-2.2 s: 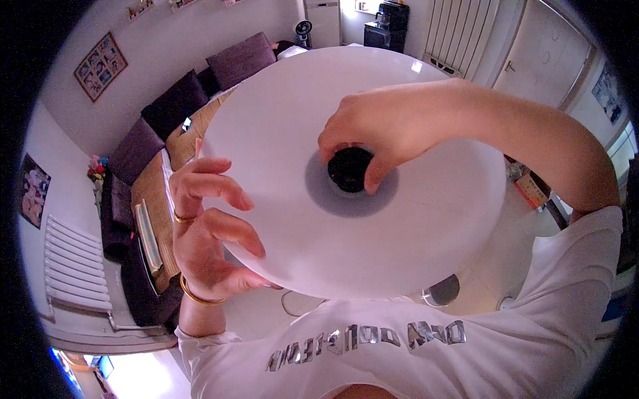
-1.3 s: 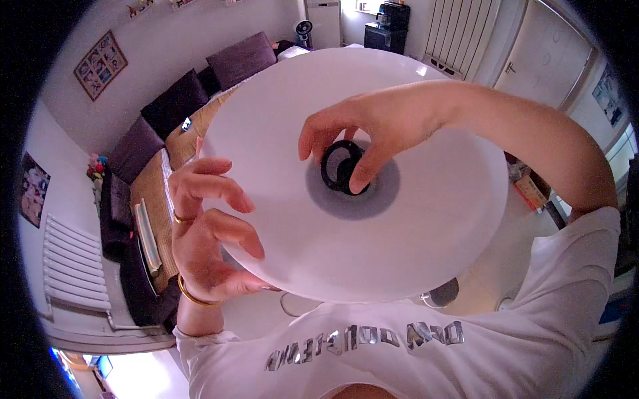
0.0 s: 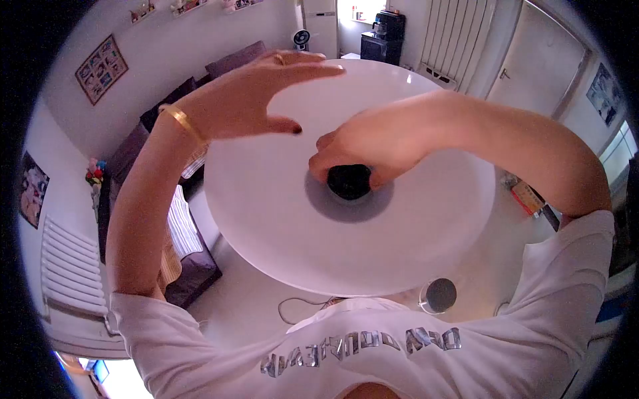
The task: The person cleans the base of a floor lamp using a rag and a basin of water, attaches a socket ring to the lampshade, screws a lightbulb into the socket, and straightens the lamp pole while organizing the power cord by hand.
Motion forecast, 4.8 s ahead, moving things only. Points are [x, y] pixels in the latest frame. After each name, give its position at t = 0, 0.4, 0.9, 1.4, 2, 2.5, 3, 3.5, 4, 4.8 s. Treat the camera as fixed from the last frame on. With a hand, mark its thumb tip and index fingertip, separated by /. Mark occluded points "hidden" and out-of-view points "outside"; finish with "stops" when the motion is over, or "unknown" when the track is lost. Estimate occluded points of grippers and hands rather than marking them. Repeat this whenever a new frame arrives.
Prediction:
left hand: [296, 129]/[334, 73] [273, 248]/[291, 195] [266, 303]/[310, 261] [278, 299]/[312, 262] [268, 301]/[317, 263] [267, 297]/[317, 264] [267, 298]/[317, 264] [264, 298]/[315, 261] [272, 304]/[316, 265] [269, 307]/[315, 267]
right hand: [374, 194]/[335, 177] [376, 196]/[354, 157] [367, 190]/[347, 152] [366, 199]/[347, 156] [359, 203]/[349, 163] [363, 201]/[344, 164] [357, 199]/[361, 162] [377, 184]/[339, 167] [347, 195]/[376, 168] [333, 201]/[371, 170]

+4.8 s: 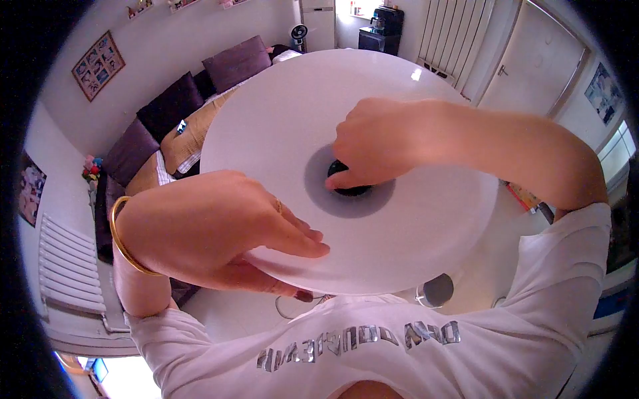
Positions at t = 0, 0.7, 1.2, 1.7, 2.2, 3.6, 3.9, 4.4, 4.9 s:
right hand: [334, 188]/[372, 158] [342, 189]/[373, 159] [369, 186]/[343, 151] [342, 184]/[363, 146] [341, 183]/[372, 157] [351, 186]/[363, 156] [350, 183]/[362, 151] [340, 185]/[369, 158] [366, 186]/[334, 160]

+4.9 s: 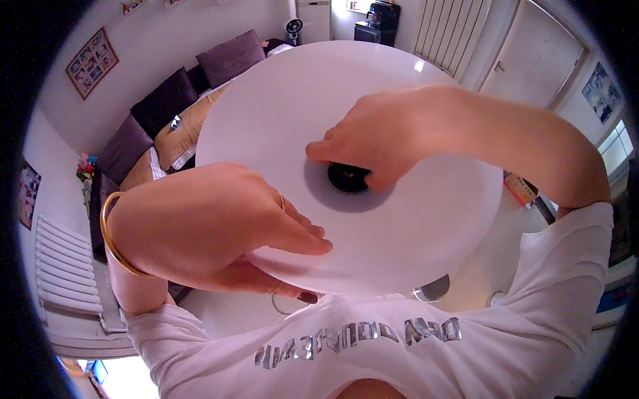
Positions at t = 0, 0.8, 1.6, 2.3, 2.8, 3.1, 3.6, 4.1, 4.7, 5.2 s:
left hand: [272, 293]/[320, 248] [270, 292]/[321, 246] [272, 292]/[318, 246] [278, 295]/[318, 247] [279, 293]/[318, 248] [277, 292]/[319, 247] [281, 290]/[323, 246] [284, 283]/[330, 243] [279, 282]/[317, 247] [278, 280]/[316, 239]
right hand: [370, 182]/[336, 154] [371, 180]/[344, 152] [360, 188]/[350, 152] [362, 188]/[350, 156] [376, 182]/[332, 159] [374, 180]/[343, 154] [359, 186]/[360, 153] [344, 181]/[388, 169] [360, 187]/[334, 149] [356, 168]/[346, 126]

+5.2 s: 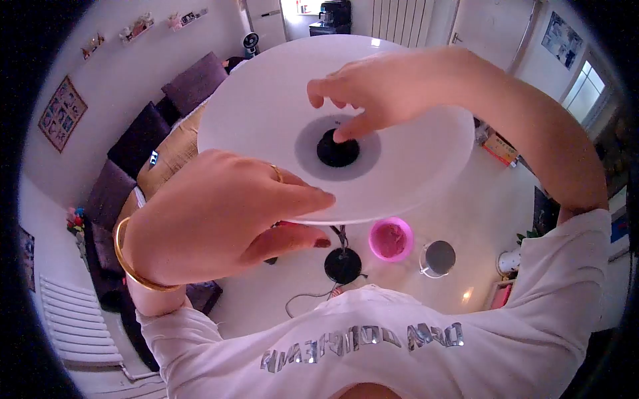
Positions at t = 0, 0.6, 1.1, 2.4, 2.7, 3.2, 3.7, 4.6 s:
large white lampshade: [336, 137] [338, 116] stops
white lightbulb: hidden [243, 209] [243, 209] [243, 209] [243, 209] [243, 209] [245, 209] [216, 199]
left hand: [296, 245]/[323, 199] [332, 325]/[354, 288] [289, 354]/[288, 335] [208, 274]/[212, 265] [209, 236]/[212, 228] [232, 215]/[230, 204] [242, 215]/[244, 201] [210, 215]/[220, 189]
right hand: [343, 136]/[326, 104] [459, 195]/[456, 139] [444, 284]/[463, 260] [221, 272]/[226, 256] [214, 234]/[220, 225] [220, 215]/[226, 210] [237, 221]/[242, 217] [196, 197]/[219, 178]

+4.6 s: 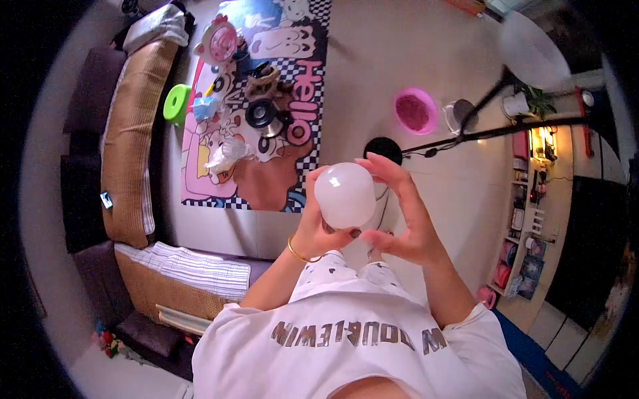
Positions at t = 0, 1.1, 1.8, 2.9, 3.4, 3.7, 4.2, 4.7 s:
white lightbulb: [344, 196] [582, 315] hidden hidden hidden hidden hidden hidden
left hand: [358, 230]/[335, 172] [561, 330]/[588, 282] unknown
right hand: [361, 235]/[375, 157] [601, 306]/[600, 300] unknown

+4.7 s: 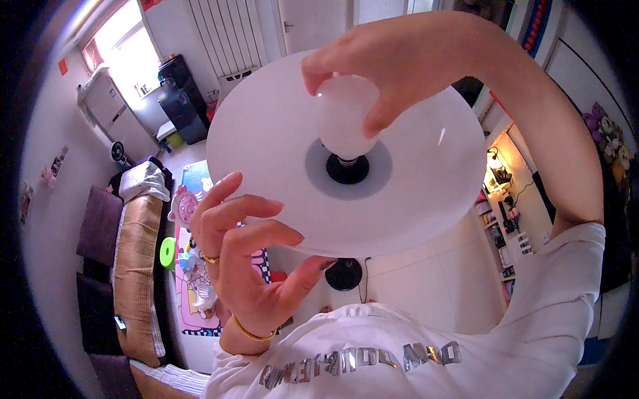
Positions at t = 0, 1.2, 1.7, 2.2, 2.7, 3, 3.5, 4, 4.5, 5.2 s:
right hand: [400, 158]/[331, 94] [362, 139]/[306, 79] [372, 132]/[297, 74] [325, 105]/[336, 65] [319, 123]/[359, 93] [341, 110]/[309, 60] [295, 121]/[373, 96] [369, 141]/[328, 82] [389, 150]/[322, 108] [370, 165]/[312, 117]

